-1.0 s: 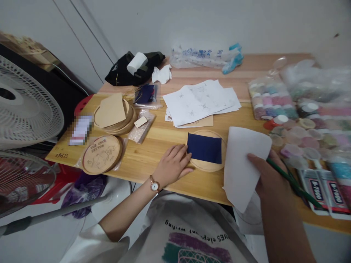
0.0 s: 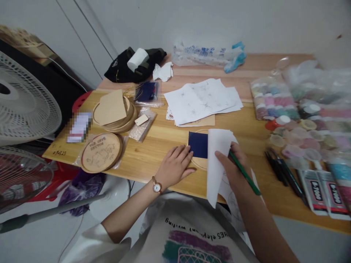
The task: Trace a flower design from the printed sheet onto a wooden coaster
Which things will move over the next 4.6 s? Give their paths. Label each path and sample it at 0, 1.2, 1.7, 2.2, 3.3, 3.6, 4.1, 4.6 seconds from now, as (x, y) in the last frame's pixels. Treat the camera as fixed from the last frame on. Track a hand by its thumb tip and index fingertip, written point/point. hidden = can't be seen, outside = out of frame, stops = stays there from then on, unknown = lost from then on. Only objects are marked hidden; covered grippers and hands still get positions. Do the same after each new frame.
white sheet with large circular flower designs: (221, 169) (225, 166) (228, 167) (227, 169) (221, 170) (221, 168) (220, 170) (219, 172)
green pencil: (243, 172) (202, 175) (206, 170) (206, 168) (199, 166) (200, 164) (199, 161) (199, 160)
left hand: (196, 171)/(192, 153) (191, 171)/(192, 154) (198, 173)/(192, 154) (200, 173)/(193, 153) (188, 167)/(191, 155) (190, 164)/(191, 155) (187, 162)/(190, 153) (185, 161)/(191, 151)
right hand: (215, 151)/(218, 144) (193, 165)/(195, 147) (197, 159)/(207, 141) (197, 156)/(206, 141) (193, 152)/(204, 142) (195, 149)/(205, 141) stops

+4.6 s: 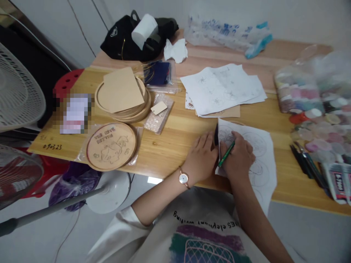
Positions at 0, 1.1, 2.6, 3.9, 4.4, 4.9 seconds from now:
white sheet with large circular flower designs: (253, 167) (252, 165) (250, 167) (243, 168) (243, 168) (246, 165)
green pencil: (227, 154) (226, 152) (240, 140) (233, 136) (233, 134) (235, 136)
left hand: (214, 156)/(219, 145) (215, 155)/(222, 144) (214, 155)/(217, 148) (219, 157)/(224, 144) (218, 156)/(221, 149) (209, 151)/(212, 152)
right hand: (223, 142)/(232, 133) (224, 141)/(232, 132) (230, 130)/(235, 122) (227, 123)/(234, 119) stops

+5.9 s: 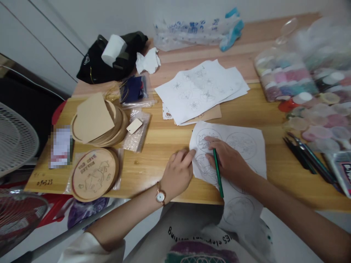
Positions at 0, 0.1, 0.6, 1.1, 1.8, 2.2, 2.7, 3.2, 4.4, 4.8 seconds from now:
white sheet with large circular flower designs: (231, 174) (231, 174) (229, 175) (230, 175) (228, 171) (229, 173) (238, 170) (235, 157) (232, 163) (234, 164)
green pencil: (218, 172) (217, 173) (221, 182) (227, 186) (230, 184) (230, 189) (237, 181) (243, 183) (228, 189) (222, 178)
left hand: (189, 165)/(198, 155) (188, 166)/(196, 152) (188, 166)/(195, 152) (187, 165)/(197, 149) (187, 164)/(198, 152) (188, 165)/(199, 151) (211, 174)/(201, 148) (221, 182)/(214, 151) (200, 131)/(203, 116) (205, 138)/(211, 138)
right hand: (210, 155)/(208, 152) (209, 154)/(208, 153) (205, 156)/(201, 157) (209, 159)/(202, 159) (209, 159)/(207, 158) (213, 160)/(202, 161) (214, 160)/(206, 159) (214, 160)/(203, 148) (210, 159)/(204, 162) (212, 160)/(205, 163)

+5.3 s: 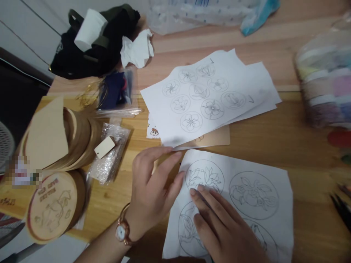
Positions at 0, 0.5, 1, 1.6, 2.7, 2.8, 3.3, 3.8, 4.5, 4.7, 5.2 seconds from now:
white sheet with large circular flower designs: (235, 213) (236, 216) (235, 218) (235, 217) (231, 223) stops
green pencil: outside outside outside outside (256, 210) (255, 214) (246, 220) (244, 215) (242, 217) (244, 213) (237, 207)
left hand: (179, 170)/(181, 154) (190, 181)/(200, 179) (192, 185)/(197, 187) (186, 177)/(193, 171) (189, 190)/(194, 171) (189, 190)/(195, 170) (188, 189)/(194, 171) (188, 192)/(193, 171) (190, 190)/(193, 165) (189, 189)/(193, 165) (186, 197)/(185, 209)
right hand: (203, 225)/(195, 223) (203, 222)/(195, 218) (203, 222)/(194, 218) (196, 222)/(192, 215) (201, 184)/(199, 183) (202, 181)/(196, 186) (202, 183)/(197, 192) (208, 190)/(197, 194) (206, 190)/(196, 197) (207, 187)/(198, 192) (206, 175)/(192, 175)

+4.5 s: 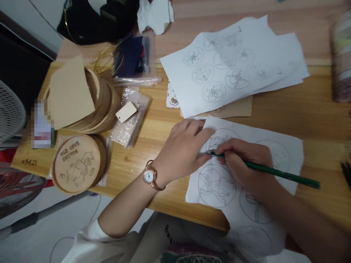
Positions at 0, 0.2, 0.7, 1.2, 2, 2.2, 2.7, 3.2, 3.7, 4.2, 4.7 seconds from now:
white sheet with large circular flower designs: (242, 184) (242, 184) (245, 184) (245, 183) (246, 183) (246, 184) (251, 192) (250, 193) (245, 186) (243, 181) (243, 181)
green pencil: (266, 169) (268, 167) (265, 158) (273, 160) (257, 168) (255, 168) (263, 154) (267, 158) (288, 170) (275, 169) (269, 169)
left hand: (209, 155)/(215, 132) (209, 155)/(214, 133) (208, 158)/(206, 169) (204, 164)/(205, 171) (206, 163)/(205, 172) (203, 164)/(205, 172) (207, 168)/(206, 176) (219, 173)/(213, 158) (217, 177)/(210, 159) (219, 180)/(211, 163) (223, 179)/(211, 176)
right hand: (228, 153)/(218, 158) (228, 150)/(220, 154) (236, 132)/(216, 139) (250, 130)/(218, 140) (221, 149)/(214, 144) (222, 149)/(214, 143) (232, 133)/(220, 136) (245, 133)/(218, 142) (231, 138)/(222, 155) (229, 151)/(218, 155) (223, 151)/(214, 156)

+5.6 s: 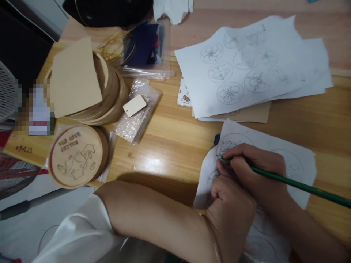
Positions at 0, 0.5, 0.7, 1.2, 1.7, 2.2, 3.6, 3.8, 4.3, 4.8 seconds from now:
green pencil: (286, 181) (285, 181) (284, 181) (283, 174) (283, 175) (283, 176) (285, 174) (284, 175) (292, 173) (291, 174)
left hand: (231, 187)/(220, 189) (231, 186)/(219, 186) (232, 186)/(221, 190) (231, 185)/(217, 182) (233, 185)/(219, 185) (232, 184)/(220, 192) (232, 185)/(221, 171) (232, 185)/(219, 171) (229, 184)/(219, 171) (228, 183)/(219, 181)
right hand: (233, 157)/(225, 161) (234, 157)/(226, 162) (234, 157)/(225, 162) (238, 157)/(228, 158) (236, 155)/(226, 159) (235, 156)/(226, 160) (245, 141)/(232, 149) (232, 144)/(227, 156) (232, 143)/(226, 152) (237, 153)/(226, 156)

